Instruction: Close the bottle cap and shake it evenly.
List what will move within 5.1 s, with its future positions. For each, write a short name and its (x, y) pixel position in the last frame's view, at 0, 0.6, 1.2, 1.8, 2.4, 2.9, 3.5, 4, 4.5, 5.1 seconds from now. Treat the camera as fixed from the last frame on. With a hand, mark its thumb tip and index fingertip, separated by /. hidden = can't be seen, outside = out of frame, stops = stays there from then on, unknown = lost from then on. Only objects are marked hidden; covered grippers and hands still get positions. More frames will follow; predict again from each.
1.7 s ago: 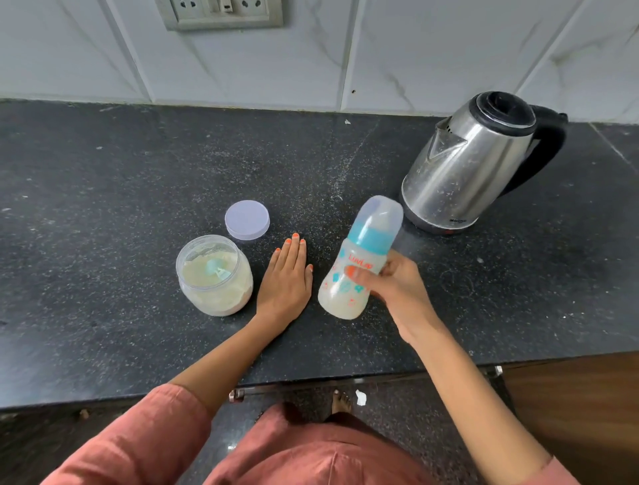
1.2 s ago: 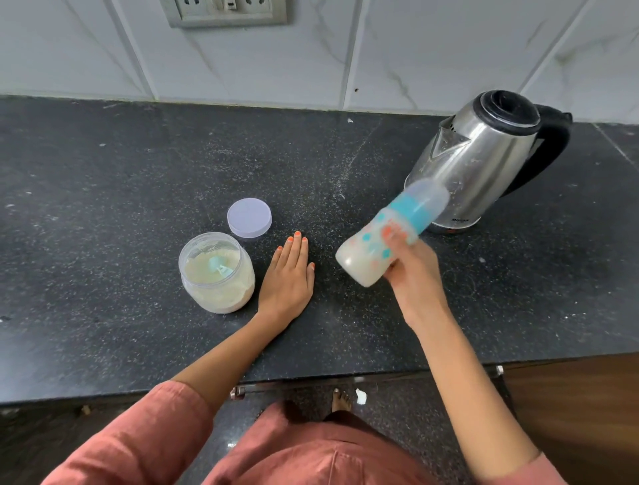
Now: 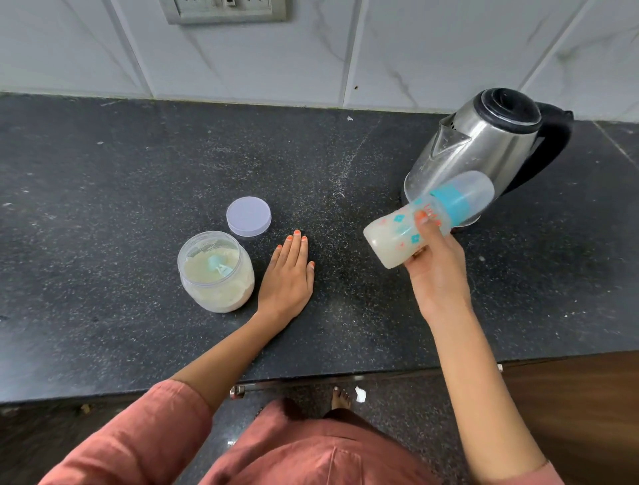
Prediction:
baby bottle with blue collar and clear cap: (428, 219) (373, 251) (409, 232) (382, 250) (391, 242) (366, 262) (421, 233) (373, 255) (371, 261) (410, 230)
right hand: (417, 215)/(415, 203) (360, 258)/(364, 243) (396, 225)/(398, 216) (379, 247)/(372, 238) (385, 234)/(382, 225) (360, 266)/(356, 252) (409, 224)/(410, 215) (365, 256)/(364, 244) (365, 267)/(361, 251) (403, 221)/(400, 210)

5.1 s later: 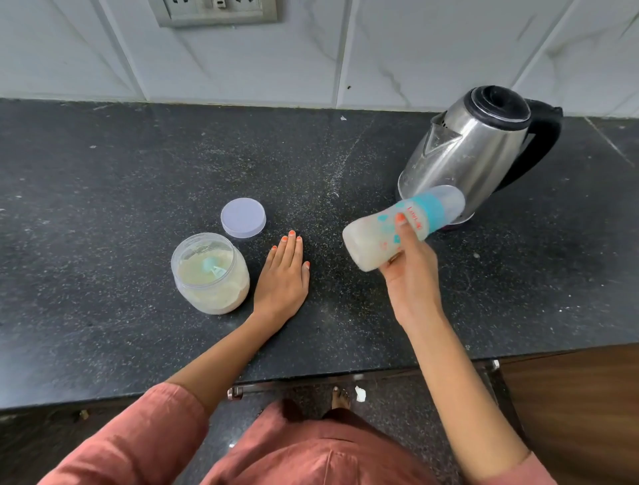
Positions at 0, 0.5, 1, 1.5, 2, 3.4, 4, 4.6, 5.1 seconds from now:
baby bottle with blue collar and clear cap: (402, 228) (371, 251) (375, 246) (407, 225) (397, 235) (374, 252) (387, 241) (379, 246) (398, 234)
right hand: (396, 219)/(392, 209) (363, 248)/(360, 234) (377, 236)/(361, 229) (411, 211)/(400, 207) (396, 222)/(388, 215) (371, 252)/(362, 240) (387, 230)/(378, 223) (370, 243)/(367, 233) (403, 222)/(392, 214)

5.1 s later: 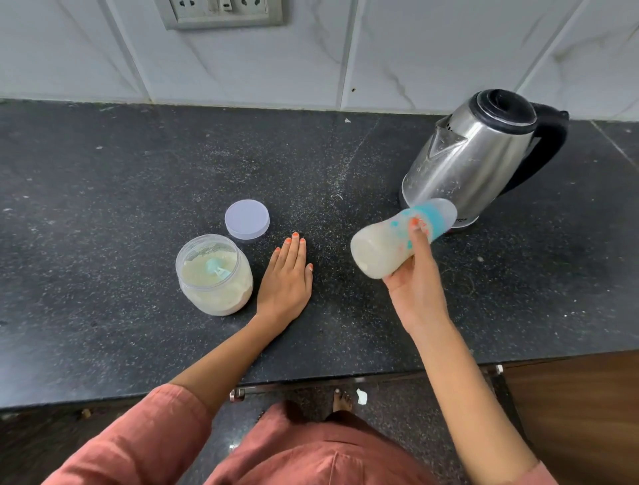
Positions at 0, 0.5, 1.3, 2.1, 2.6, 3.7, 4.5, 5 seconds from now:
baby bottle with blue collar and clear cap: (402, 237) (369, 258) (370, 259) (370, 259) (372, 257) (405, 240) (421, 236) (413, 242)
right hand: (408, 225)/(396, 218) (363, 260)/(358, 248) (354, 272)/(360, 253) (389, 231)/(362, 235) (394, 231)/(367, 233) (407, 234)/(394, 225) (439, 216)/(418, 214) (403, 233)/(401, 220)

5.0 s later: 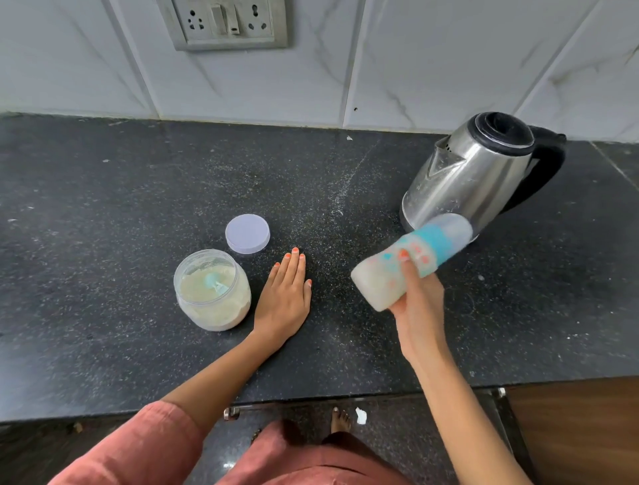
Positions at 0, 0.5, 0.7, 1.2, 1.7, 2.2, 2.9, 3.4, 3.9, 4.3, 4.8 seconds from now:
baby bottle with blue collar and clear cap: (411, 261) (385, 277) (422, 261) (375, 280) (392, 270) (420, 254) (397, 266) (414, 257) (377, 276) (368, 280) (376, 275)
right hand: (401, 252)/(400, 239) (359, 278)/(371, 263) (412, 249)/(406, 238) (348, 291)/(360, 266) (376, 269)/(379, 251) (408, 247)/(407, 236) (387, 262)/(384, 249) (400, 249)/(397, 237) (360, 272)/(364, 258) (344, 293)/(356, 266) (353, 284)/(362, 262)

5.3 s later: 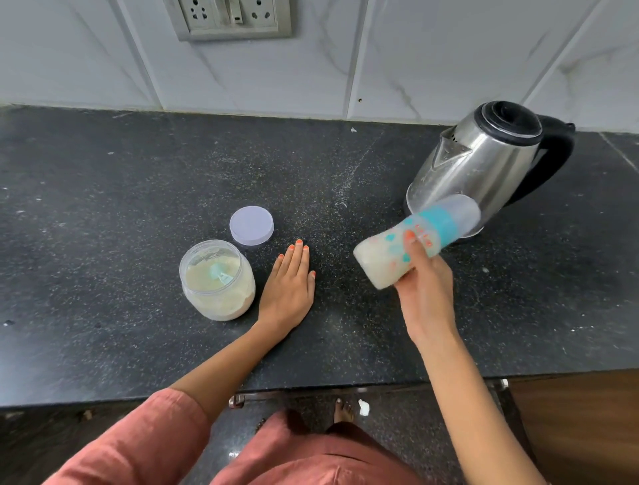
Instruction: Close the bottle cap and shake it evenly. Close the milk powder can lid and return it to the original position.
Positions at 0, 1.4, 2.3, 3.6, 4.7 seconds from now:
baby bottle with blue collar and clear cap: (416, 240) (389, 257) (385, 248) (361, 183) (357, 185)
left hand: (310, 268)/(304, 241) (311, 267)/(304, 241) (311, 267)/(305, 241) (310, 271)/(301, 253) (319, 271)/(313, 240)
right hand: (401, 233)/(404, 222) (395, 240)/(382, 237) (360, 266)/(376, 238) (353, 202)/(366, 177) (354, 236)/(351, 229)

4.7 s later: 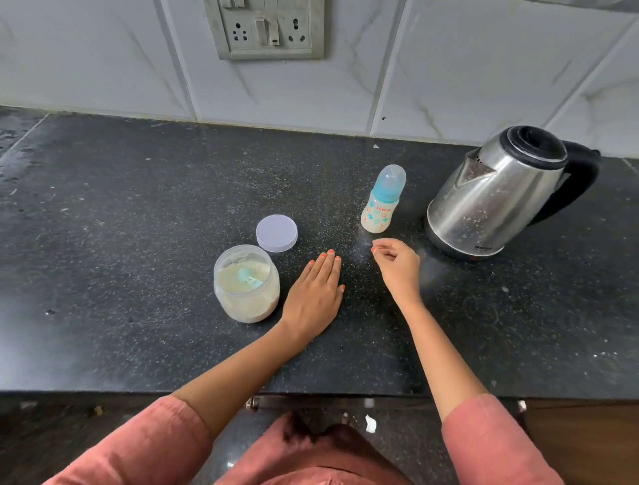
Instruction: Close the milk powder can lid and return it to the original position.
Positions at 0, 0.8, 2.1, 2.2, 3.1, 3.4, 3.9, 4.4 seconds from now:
round lavender jar lid: (277, 233) (277, 231) (247, 256) (243, 262) (240, 269) stops
left hand: (342, 280)/(336, 250) (243, 296)/(226, 228) (255, 309)/(240, 249) (256, 310)/(240, 250) (257, 311)/(238, 257) (252, 311)/(238, 251) (256, 311)/(237, 252) (256, 311)/(241, 256)
right hand: (376, 248)/(373, 242) (267, 244)/(283, 216) (225, 282)/(231, 244) (222, 288)/(229, 247) (247, 296)/(209, 254) (212, 276)/(251, 234) (208, 283)/(242, 237) (226, 291)/(213, 246)

